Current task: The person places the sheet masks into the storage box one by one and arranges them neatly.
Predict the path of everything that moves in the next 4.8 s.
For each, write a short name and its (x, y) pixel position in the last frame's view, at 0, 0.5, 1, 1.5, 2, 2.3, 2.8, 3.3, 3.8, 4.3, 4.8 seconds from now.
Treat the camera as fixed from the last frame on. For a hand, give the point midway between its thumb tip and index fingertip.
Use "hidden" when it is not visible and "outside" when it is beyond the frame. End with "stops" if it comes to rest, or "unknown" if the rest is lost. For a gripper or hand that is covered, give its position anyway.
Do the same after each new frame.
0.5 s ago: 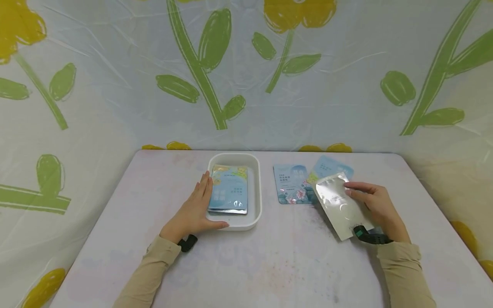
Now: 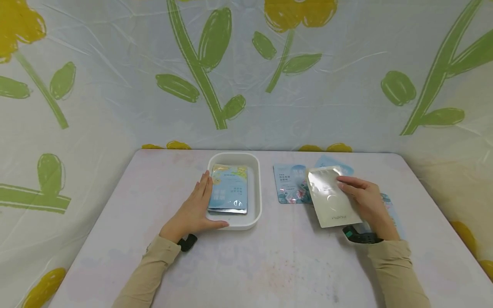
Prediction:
pale cream foil sheet mask packet: (333, 197) (317, 190) (297, 182) (279, 176) (257, 173) (245, 177) (231, 185) (228, 188) stops
right hand: (345, 181) (334, 179) (317, 171) (301, 166) (280, 162) (267, 164) (252, 173) (248, 178) (248, 180) (248, 179) (249, 175)

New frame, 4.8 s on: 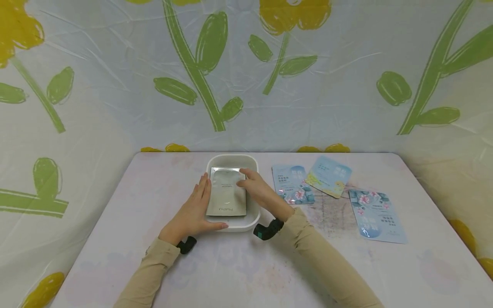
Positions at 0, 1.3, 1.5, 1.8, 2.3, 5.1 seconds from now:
blue sheet mask packet with pink flowers: (376, 216) (376, 216) (376, 216) (376, 216) (377, 215) (358, 197)
right hand: (247, 176) (320, 162) (340, 164) (371, 172) (389, 194) (366, 180)

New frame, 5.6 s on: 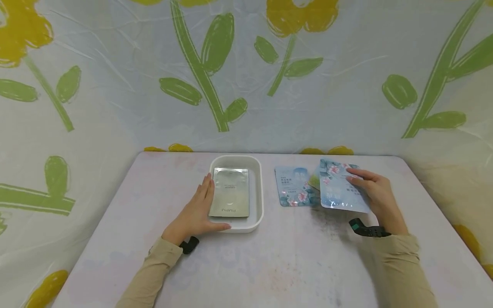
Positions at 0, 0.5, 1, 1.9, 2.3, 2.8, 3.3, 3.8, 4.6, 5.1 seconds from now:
blue sheet mask packet with pink flowers: (343, 186) (321, 177) (296, 172) (247, 184) (234, 188) (230, 190) stops
right hand: (355, 172) (337, 163) (310, 158) (265, 170) (254, 176) (249, 182) (244, 186) (244, 183) (251, 170) (249, 177)

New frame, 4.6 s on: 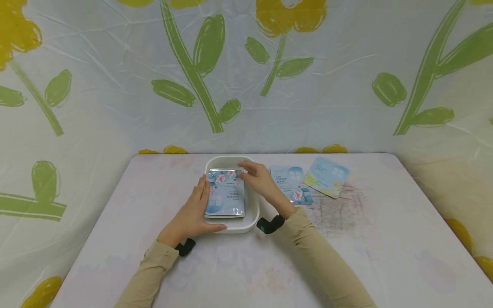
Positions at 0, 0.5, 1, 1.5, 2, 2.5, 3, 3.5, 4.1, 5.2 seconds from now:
right hand: (245, 170) (244, 177) (250, 170) (278, 160) (319, 154) (348, 165) (344, 172) (342, 175) (342, 172) (348, 173)

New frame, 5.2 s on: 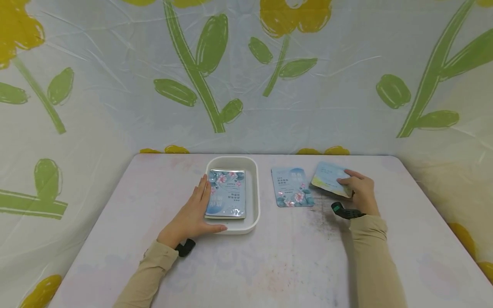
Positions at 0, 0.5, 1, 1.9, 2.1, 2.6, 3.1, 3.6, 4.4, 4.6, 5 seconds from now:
blue and yellow sheet mask packet: (333, 180) (329, 175) (312, 169) (271, 163) (259, 165) (235, 179) (224, 187) (226, 190) stops
right hand: (350, 175) (349, 172) (333, 166) (290, 158) (277, 160) (252, 174) (238, 182) (241, 186) (243, 189) (246, 187) (250, 180)

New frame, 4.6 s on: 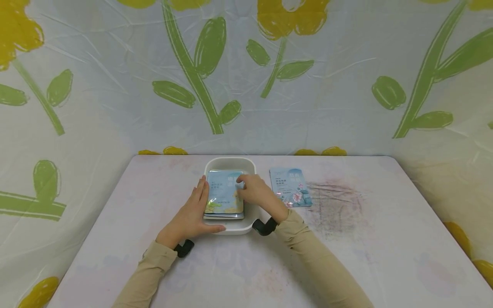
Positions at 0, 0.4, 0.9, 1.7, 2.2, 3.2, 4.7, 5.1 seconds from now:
blue sheet mask packet with pink flowers: (290, 187) (290, 187) (290, 187) (290, 187) (291, 187) (294, 186) (296, 183) (289, 174)
right hand: (244, 187) (248, 180) (268, 166) (301, 169) (300, 181) (308, 177) (310, 173) (304, 164)

